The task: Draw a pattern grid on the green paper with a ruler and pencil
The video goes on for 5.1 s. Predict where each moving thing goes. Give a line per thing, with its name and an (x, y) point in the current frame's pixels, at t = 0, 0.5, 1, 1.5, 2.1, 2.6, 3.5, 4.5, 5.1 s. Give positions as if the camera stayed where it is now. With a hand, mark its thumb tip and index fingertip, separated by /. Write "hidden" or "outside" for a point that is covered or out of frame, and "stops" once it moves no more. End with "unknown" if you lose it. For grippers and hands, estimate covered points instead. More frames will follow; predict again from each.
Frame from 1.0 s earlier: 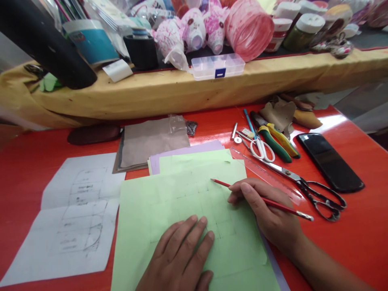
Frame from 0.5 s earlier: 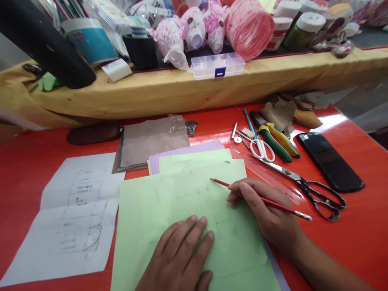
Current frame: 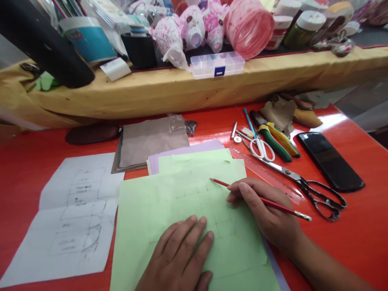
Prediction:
red pencil: (261, 199) (270, 201) (265, 205) (260, 206) stops
right hand: (239, 183)/(229, 192) (248, 182)/(236, 189) (242, 188)/(231, 197) (237, 192)/(226, 199) (236, 189)/(226, 198) stops

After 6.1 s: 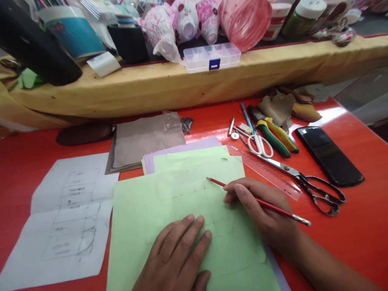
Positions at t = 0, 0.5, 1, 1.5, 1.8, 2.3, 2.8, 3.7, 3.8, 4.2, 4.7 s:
red pencil: (258, 201) (259, 202) (264, 200) (266, 202) (264, 203) (266, 211) (264, 209) (266, 210) (268, 214) (260, 222) (267, 228)
green paper with pencil grid: (187, 230) (187, 230) (187, 230) (186, 231) (185, 231) (184, 256) (186, 261) (189, 253) (188, 254) (190, 260) (201, 243)
plain green paper sheet: hidden hidden hidden hidden hidden (142, 198) (138, 204) (141, 201) (141, 202) (143, 201) (138, 214)
left hand: (202, 259)/(210, 235) (202, 260)/(210, 234) (199, 260)/(210, 236) (206, 267)/(207, 230) (207, 266)/(208, 230) (218, 265)/(207, 232) outside/(212, 263) outside/(215, 247) outside/(215, 245) outside outside/(212, 265)
right hand: (235, 184)/(225, 194) (235, 185)/(226, 194) (240, 183)/(230, 191) (245, 185)/(233, 192) (246, 188)/(233, 194) (247, 196)/(233, 201) (246, 196)/(234, 202) (246, 195)/(232, 198) (247, 199)/(233, 202) (239, 208)/(226, 212) (246, 209)/(231, 215)

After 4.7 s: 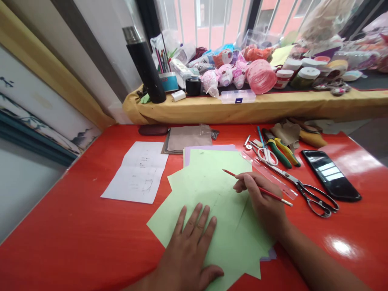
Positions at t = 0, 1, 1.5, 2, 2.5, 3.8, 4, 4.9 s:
red pencil: (256, 187) (258, 184) (253, 181) (257, 180) (225, 180) (225, 184) stops
green paper with pencil grid: (212, 214) (219, 210) (221, 210) (224, 209) stops
plain green paper sheet: (175, 179) (176, 186) stops
left hand: (221, 271)/(219, 220) (233, 272)/(234, 230) (251, 277)/(252, 251) (225, 275)/(233, 250) (231, 272)/(233, 248) (230, 253)/(233, 246) (230, 256)/(234, 246) (229, 243)/(234, 244)
right hand: (245, 174)/(236, 181) (245, 171)/(237, 178) (242, 171)/(234, 178) (246, 167)/(238, 174) (215, 171)/(209, 180) (213, 176)/(207, 184) stops

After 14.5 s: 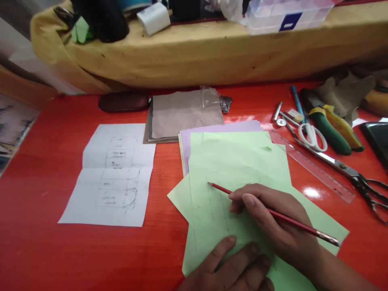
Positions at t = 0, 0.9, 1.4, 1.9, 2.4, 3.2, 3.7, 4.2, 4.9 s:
red pencil: (273, 213) (274, 210) (271, 209) (272, 210) (273, 210) (273, 210) (276, 210) (273, 210) (282, 210)
right hand: (242, 195)/(230, 202) (244, 190)/(232, 197) (242, 188)/(231, 195) (242, 190)/(231, 196) (242, 189)/(231, 196) (242, 190)/(232, 196) (245, 188)/(234, 194) (243, 189)/(231, 195) (253, 187)/(238, 194)

